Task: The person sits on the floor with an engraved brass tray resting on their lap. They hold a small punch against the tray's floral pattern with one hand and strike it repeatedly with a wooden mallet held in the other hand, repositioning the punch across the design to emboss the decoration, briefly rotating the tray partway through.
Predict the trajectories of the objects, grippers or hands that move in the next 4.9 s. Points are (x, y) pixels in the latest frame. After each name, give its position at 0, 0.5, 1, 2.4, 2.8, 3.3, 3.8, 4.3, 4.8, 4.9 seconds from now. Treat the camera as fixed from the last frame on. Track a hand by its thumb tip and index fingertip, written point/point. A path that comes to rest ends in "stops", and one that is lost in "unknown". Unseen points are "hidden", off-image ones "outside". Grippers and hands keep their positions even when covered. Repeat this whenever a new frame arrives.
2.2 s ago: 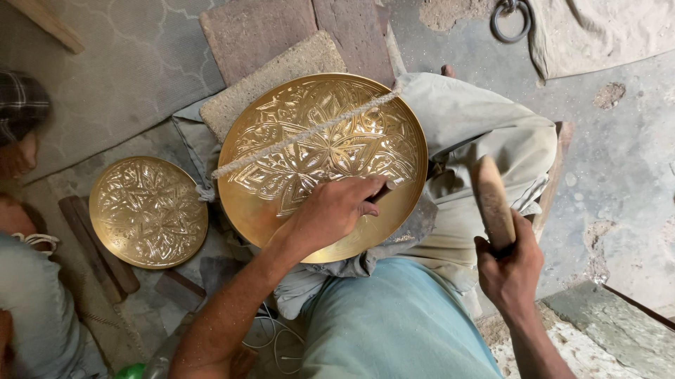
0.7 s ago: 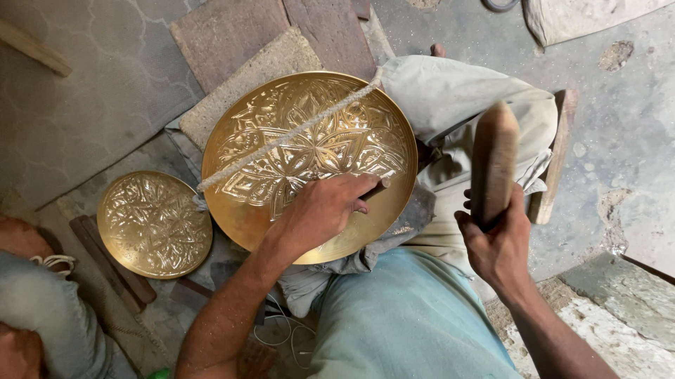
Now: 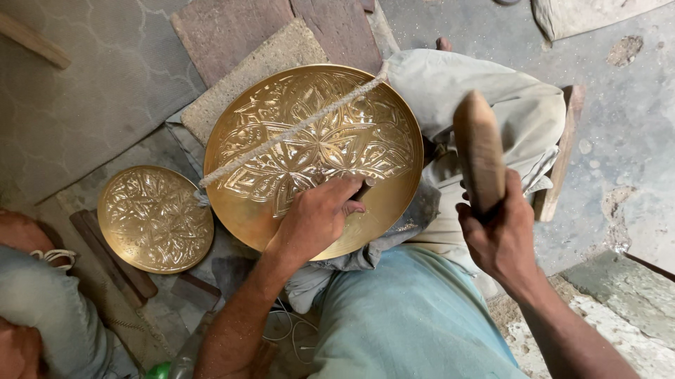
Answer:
wooden mallet stick: (482, 166) (471, 195) (485, 192) (465, 174) (464, 178) (465, 195) (457, 181) (465, 210) (457, 200) (466, 227)
small metal punch: (361, 191) (360, 193) (363, 182) (363, 191) (360, 192) (358, 196) (356, 199) (358, 201) (361, 206) (363, 207)
left hand: (353, 203)/(362, 180) (351, 207)/(357, 184) (365, 196)/(364, 173) (355, 203)/(366, 181) (351, 207)/(360, 185) (350, 209)/(355, 189) (355, 213)/(356, 191) (352, 214)/(357, 193) (355, 220)/(360, 200) (355, 222)/(362, 203)
right hand: (475, 202)/(476, 170) (478, 205)/(473, 170) (485, 219)/(497, 181) (478, 197)/(475, 155) (478, 199)/(480, 156) (477, 207)/(466, 166) (472, 208)/(461, 174) (473, 223)/(464, 186) (474, 239)/(468, 204) (471, 243)/(472, 206)

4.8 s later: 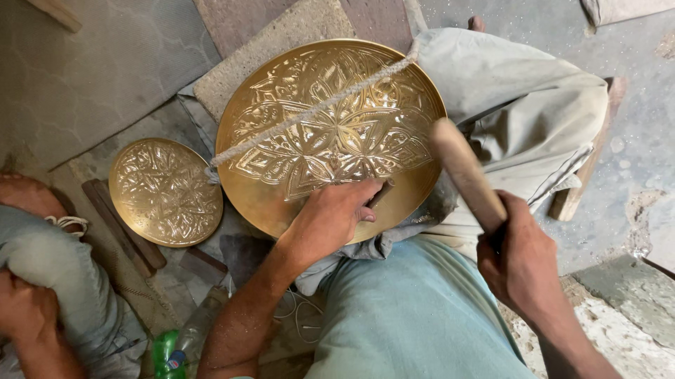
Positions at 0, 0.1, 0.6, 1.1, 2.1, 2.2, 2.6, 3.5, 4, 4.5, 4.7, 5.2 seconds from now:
wooden mallet stick: (480, 195) (486, 223) (521, 166) (455, 123) (436, 130) (461, 116) (527, 121) (432, 98) (473, 102) (449, 79) (426, 102) (398, 129)
small metal punch: (378, 195) (380, 196) (299, 202) (328, 208) (347, 189) (358, 178) (367, 167) (351, 173) (350, 176) (353, 174) (341, 177) (330, 214)
left hand: (370, 209)/(378, 188) (370, 212)/(379, 192) (328, 206)/(314, 199) (351, 198)/(335, 200) (368, 188)/(349, 189) (374, 184)/(354, 182) (378, 181)/(362, 151) (366, 185)/(347, 171) (365, 189)/(346, 179) (362, 189)/(348, 174) (357, 189)/(335, 177) (348, 202)/(333, 212)
right hand: (494, 237)/(492, 200) (491, 241)/(496, 202) (521, 210)/(539, 163) (486, 117)/(457, 90) (449, 126)/(404, 107) (479, 112)/(448, 93) (543, 133)/(517, 92) (464, 107)/(428, 77) (481, 92)/(447, 78) (488, 102)/(460, 74) (449, 102)/(414, 81) (373, 134)/(350, 119)

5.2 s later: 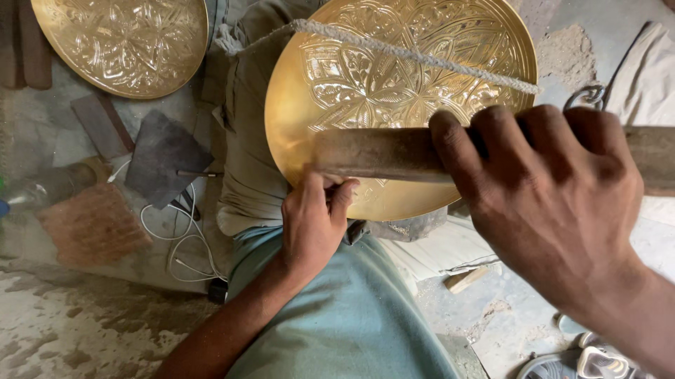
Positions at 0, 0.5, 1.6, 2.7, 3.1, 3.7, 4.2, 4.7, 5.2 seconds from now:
wooden mallet stick: (501, 156) (497, 144) (516, 178) (520, 146) (508, 158) (514, 163) (516, 175) (529, 176) (532, 249)
small metal punch: (330, 179) (327, 179) (358, 150) (379, 160) (327, 173) (326, 188) (341, 182) (355, 175) (410, 158)
left hand: (356, 180)/(334, 179) (355, 181)/(331, 176) (373, 173)/(361, 148) (379, 179)/(379, 152) (358, 178)/(336, 168) (350, 181)/(333, 181) (347, 185)/(336, 185) (371, 182)/(356, 172) (409, 184)/(418, 148)
right hand: (469, 143)/(466, 115) (460, 136)/(426, 100) (545, 196)/(539, 158) (527, 179)/(521, 141) (511, 151)/(505, 120) (444, 148)/(430, 109) (418, 155)/(409, 109) (514, 166)/(491, 125) (488, 267)/(513, 253)

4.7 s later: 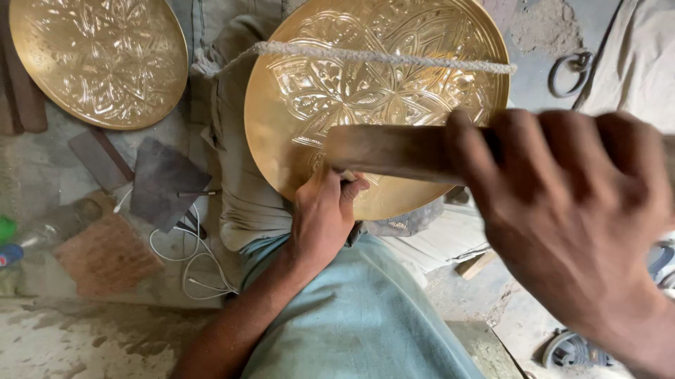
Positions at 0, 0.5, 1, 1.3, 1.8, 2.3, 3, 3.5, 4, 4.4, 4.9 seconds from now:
wooden mallet stick: (506, 158) (533, 225) (532, 257) (496, 253) (504, 251) (480, 222) (500, 207) (492, 215) (502, 215) (485, 221) (476, 241)
small metal punch: (346, 175) (396, 152) (433, 194) (430, 208) (423, 203) (416, 193) (385, 165) (386, 171) (377, 167) (372, 168) (384, 180)
left hand: (362, 180)/(346, 172) (398, 177)/(403, 141) (405, 193)/(439, 194) (407, 199)/(429, 206) (403, 197)/(417, 201) (383, 188)/(421, 186) (382, 187)/(390, 154) (370, 181)/(386, 164) (374, 187)/(376, 161) (371, 189)/(369, 163) (372, 192)/(385, 169)
right hand: (492, 149)/(463, 112) (492, 249)/(515, 232) (483, 264)/(512, 252) (459, 262)/(490, 250) (456, 254)/(488, 242) (466, 250)/(489, 228) (483, 234)/(517, 206) (492, 221)/(497, 187) (491, 208)/(501, 180) (487, 215)/(485, 189) (481, 247)/(488, 216)

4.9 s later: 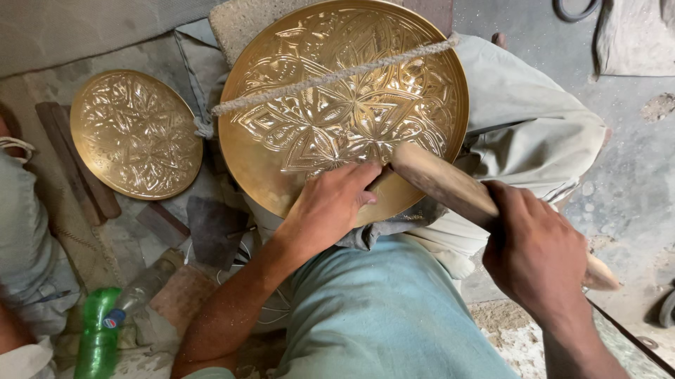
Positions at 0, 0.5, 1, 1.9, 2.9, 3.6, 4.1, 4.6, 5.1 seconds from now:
wooden mallet stick: (496, 211) (536, 199) (539, 181) (473, 134) (502, 134) (499, 215) (546, 179) (529, 207) (566, 179)
small metal punch: (378, 178) (411, 172) (415, 173) (348, 181) (363, 170) (426, 190) (408, 167) (405, 165) (399, 174)
left hand: (370, 192)/(375, 167) (402, 188)/(422, 155) (392, 180)/(422, 160) (367, 182)/(351, 182) (382, 178)/(364, 172) (393, 189)/(419, 185) (394, 185)/(406, 161) (399, 182)/(403, 156) (382, 189)/(408, 163)
right hand: (503, 216)/(501, 182) (522, 220)/(549, 197) (509, 210)/(526, 178) (459, 132)/(468, 117) (503, 130)/(491, 114) (502, 225)/(516, 202) (513, 209)/(542, 184) (526, 218)/(536, 182) (509, 211)/(537, 179)

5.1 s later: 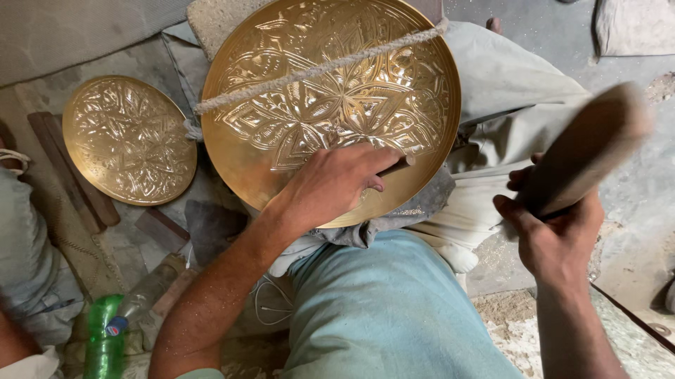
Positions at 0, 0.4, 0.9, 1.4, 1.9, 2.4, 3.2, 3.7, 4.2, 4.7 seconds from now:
wooden mallet stick: (570, 163) (501, 154) (448, 135) (441, 117) (528, 179) (501, 203) (561, 194) (516, 147) (491, 117) (526, 134)
small metal punch: (393, 166) (374, 163) (335, 174) (341, 167) (394, 170) (411, 170) (415, 179) (324, 169) (344, 171) (390, 158)
left hand: (377, 184)/(402, 154) (373, 179)/(374, 155) (356, 177)/(340, 173) (362, 174)/(347, 171) (380, 182)/(389, 165) (382, 180)/(407, 168) (384, 178)/(406, 175) (353, 169)/(340, 165) (364, 173)/(349, 170) (382, 177)/(382, 152)
right hand: (510, 200)/(539, 165) (506, 164)/(502, 130) (460, 124)/(450, 112) (486, 132)/(470, 90) (528, 184)/(526, 153) (498, 223)/(514, 196) (495, 220)/(518, 192) (514, 178)/(535, 143) (453, 114)/(436, 84) (524, 165)/(531, 125)

